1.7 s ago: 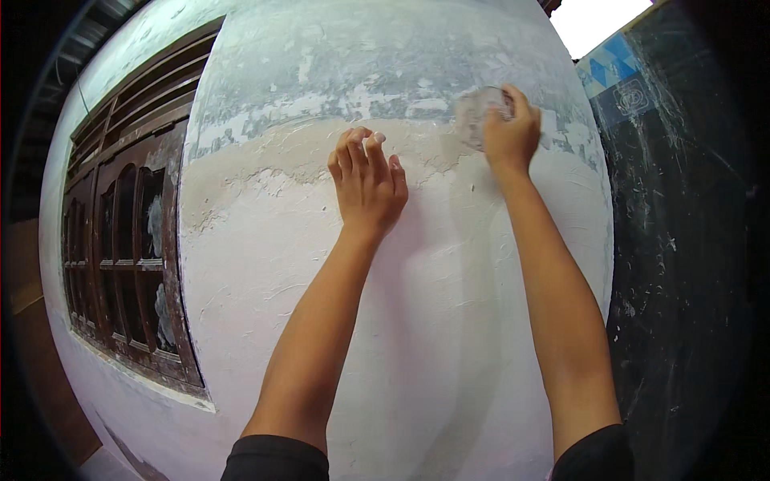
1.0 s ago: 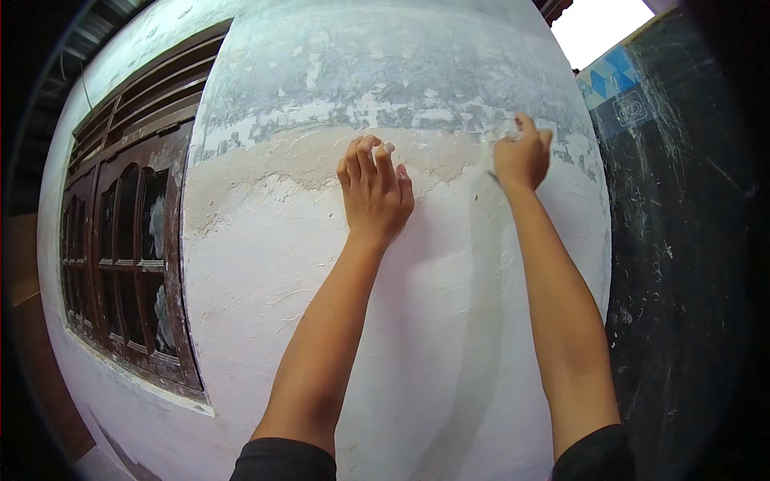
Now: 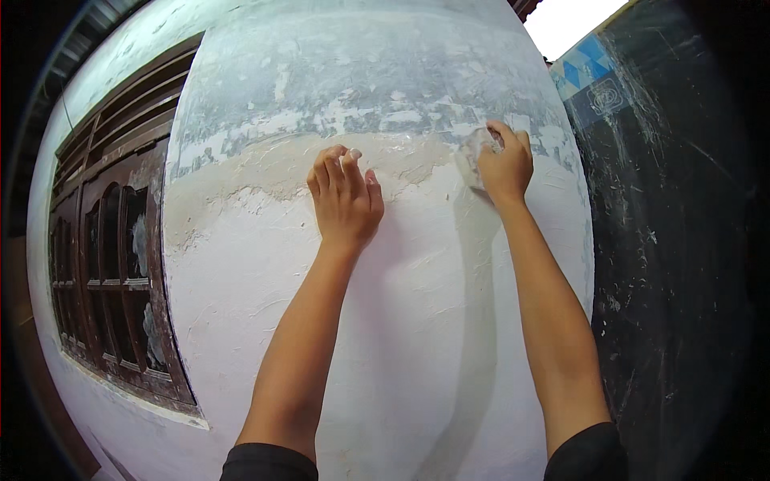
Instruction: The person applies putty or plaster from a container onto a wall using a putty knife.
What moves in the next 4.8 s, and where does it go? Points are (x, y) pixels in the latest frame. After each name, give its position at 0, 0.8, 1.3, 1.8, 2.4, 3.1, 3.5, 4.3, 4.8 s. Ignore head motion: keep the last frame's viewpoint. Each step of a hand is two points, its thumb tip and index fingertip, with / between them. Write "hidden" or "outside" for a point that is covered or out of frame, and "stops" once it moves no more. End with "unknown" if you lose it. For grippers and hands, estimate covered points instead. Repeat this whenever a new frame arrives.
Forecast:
red putty knife smeared with plaster: (480, 156) (432, 163) (451, 140) (418, 147) (431, 169) (410, 163) (437, 176) (567, 249) (640, 368)
left hand: (367, 176)/(357, 153) (367, 177)/(358, 153) (365, 178)/(358, 155) (366, 179)/(357, 157) (367, 179)/(360, 158) (371, 186)/(364, 166) (372, 187)/(367, 167) (516, 283)/(521, 265) (596, 387)/(599, 373)
right hand: (473, 150)/(473, 126) (457, 147)/(456, 125) (458, 134)/(463, 112) (438, 133)/(437, 111) (455, 150)/(451, 128) (434, 154)/(430, 131) (455, 164)/(454, 141) (582, 247)/(587, 234) (648, 368)/(652, 357)

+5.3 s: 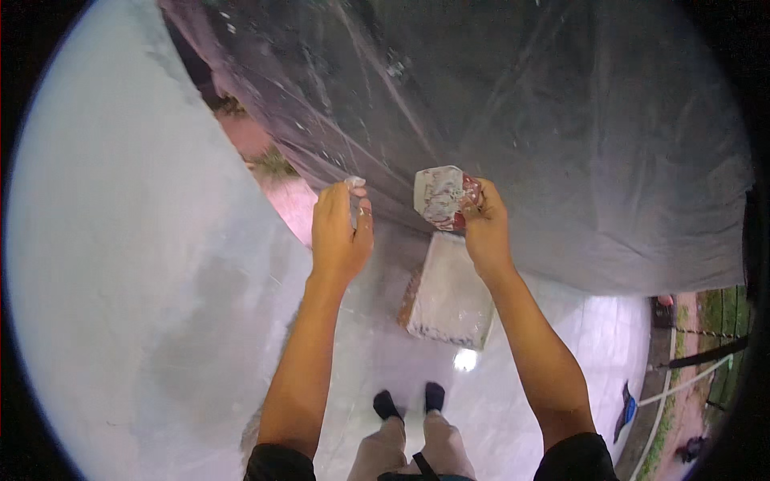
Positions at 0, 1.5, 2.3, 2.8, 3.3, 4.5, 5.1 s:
red putty knife smeared with plaster: (446, 197) (446, 308) (439, 319) (453, 311) (437, 318) (404, 272) (215, 123)
left hand: (361, 206)/(361, 184) (401, 324)/(402, 336) (391, 321)/(409, 335) unknown
right hand: (463, 198)/(459, 185) (458, 306)/(452, 293) (450, 311)/(442, 298) (463, 306)/(457, 291) (447, 310)/(438, 295) (418, 266)/(411, 254) (236, 124)/(225, 105)

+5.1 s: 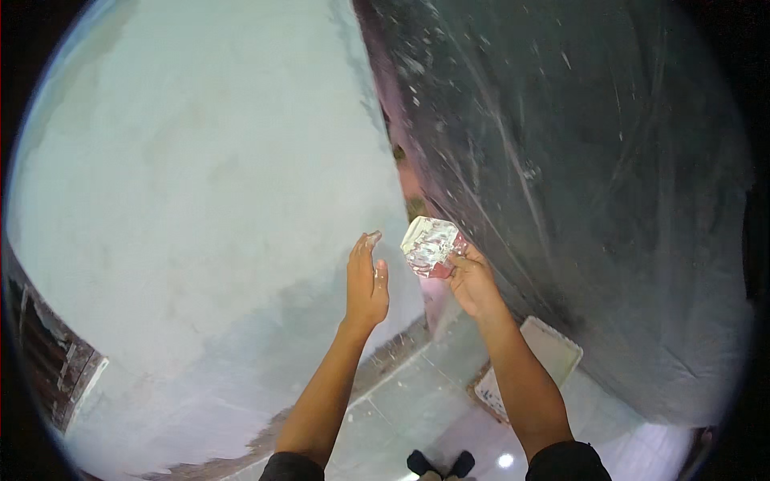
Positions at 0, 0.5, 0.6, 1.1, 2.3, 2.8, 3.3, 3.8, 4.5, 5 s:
red putty knife smeared with plaster: (433, 247) (381, 165) (359, 139) (267, 48) (205, 11) (148, 11) outside (154, 3) (103, 38) outside
left hand: (382, 262)/(376, 237) (337, 173)/(325, 147) (306, 154)/(293, 128) (195, 89)/(183, 67) (144, 71)/(120, 55) (134, 71)/(112, 56) (132, 70)/(109, 58) (123, 72)/(97, 64) (106, 83)/(79, 80) (106, 83)/(80, 80)
right hand: (447, 254)/(441, 236) (394, 168)/(389, 152) (372, 147)/(367, 130) (281, 51)/(275, 38) (221, 14)/outside outside unknown

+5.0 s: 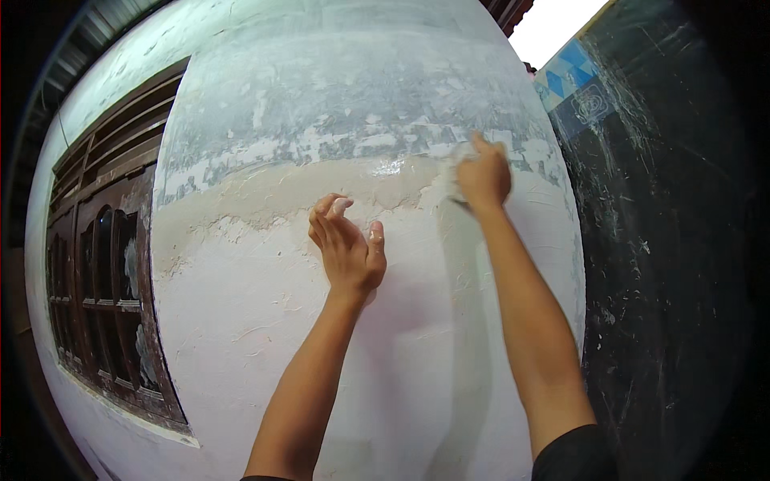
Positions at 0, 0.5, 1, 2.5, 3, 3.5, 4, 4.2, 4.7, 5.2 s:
red putty knife smeared with plaster: (460, 173) (415, 191) (437, 165) (463, 179) (472, 169) (434, 199) (448, 218) (468, 205) (453, 164) (459, 166)
left hand: (376, 227)/(351, 202) (382, 230)/(357, 202) (377, 227)/(353, 193) (367, 233)/(334, 184) (374, 235)/(348, 187) (377, 232)/(349, 187) (376, 232)/(349, 186) (376, 233)/(351, 188) (377, 234)/(356, 192) (377, 233)/(356, 193)
right hand: (455, 161)/(459, 134) (435, 173)/(433, 143) (437, 149)/(446, 122) (460, 166)/(463, 140) (485, 163)/(485, 137) (446, 224)/(441, 212) (449, 247)/(452, 245) (479, 215)/(477, 208) (468, 160)/(459, 125) (465, 164)/(463, 131)

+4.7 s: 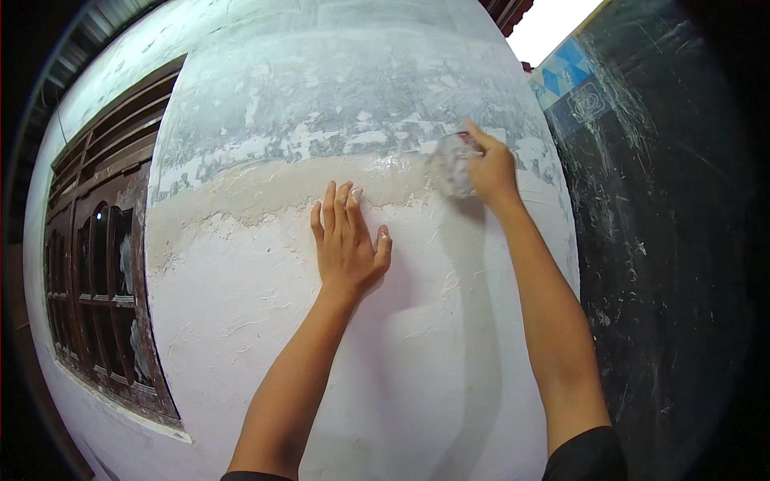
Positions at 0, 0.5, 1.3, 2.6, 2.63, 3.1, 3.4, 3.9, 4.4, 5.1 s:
red putty knife smeared with plaster: (455, 165) (461, 167) (457, 164) (580, 254) (588, 259) (648, 368) (653, 375) (638, 421) outside outside
left hand: (378, 232)/(358, 189) (378, 230)/(359, 190) (379, 232)/(362, 194) (533, 302)/(535, 274) (542, 307)/(544, 279) (617, 389)/(616, 365) (621, 384)/(623, 360) (593, 416)/(603, 400) outside outside
right hand: (470, 161)/(462, 126) (467, 165)/(465, 133) (467, 165)/(477, 135) (599, 249)/(601, 226) (605, 255)/(607, 232) (660, 369)/(663, 353) (660, 380)/(662, 369) (644, 429)/(648, 415) outside outside

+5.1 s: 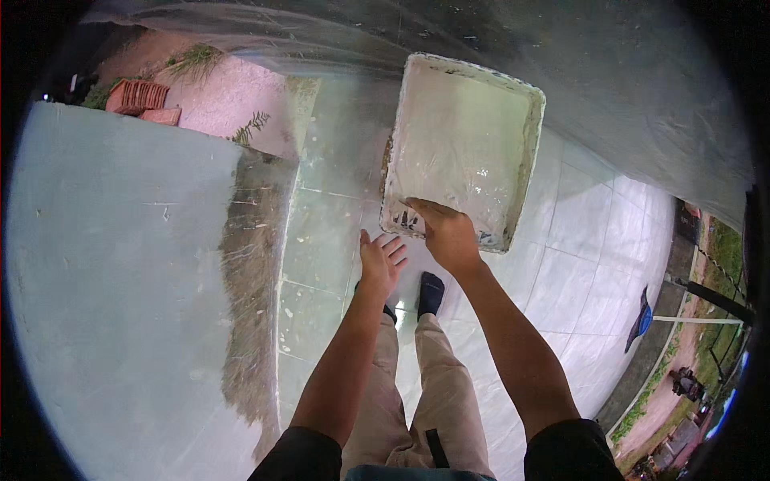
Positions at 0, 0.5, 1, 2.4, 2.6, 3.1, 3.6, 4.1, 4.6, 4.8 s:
red putty knife smeared with plaster: (417, 214) (403, 231) (430, 190) (426, 209) (432, 198) (380, 100) hidden hidden hidden hidden
left hand: (360, 227)/(384, 236) (357, 225)/(394, 227) (360, 222)/(390, 228) (367, 215)/(382, 228) (366, 215)/(373, 229) (278, 153)/(264, 128) unknown
right hand: (430, 219)/(412, 200) (425, 242)/(406, 224) (444, 178)/(431, 163) (437, 191)/(423, 176) (444, 185)/(433, 167) (410, 85)/(396, 70) unknown

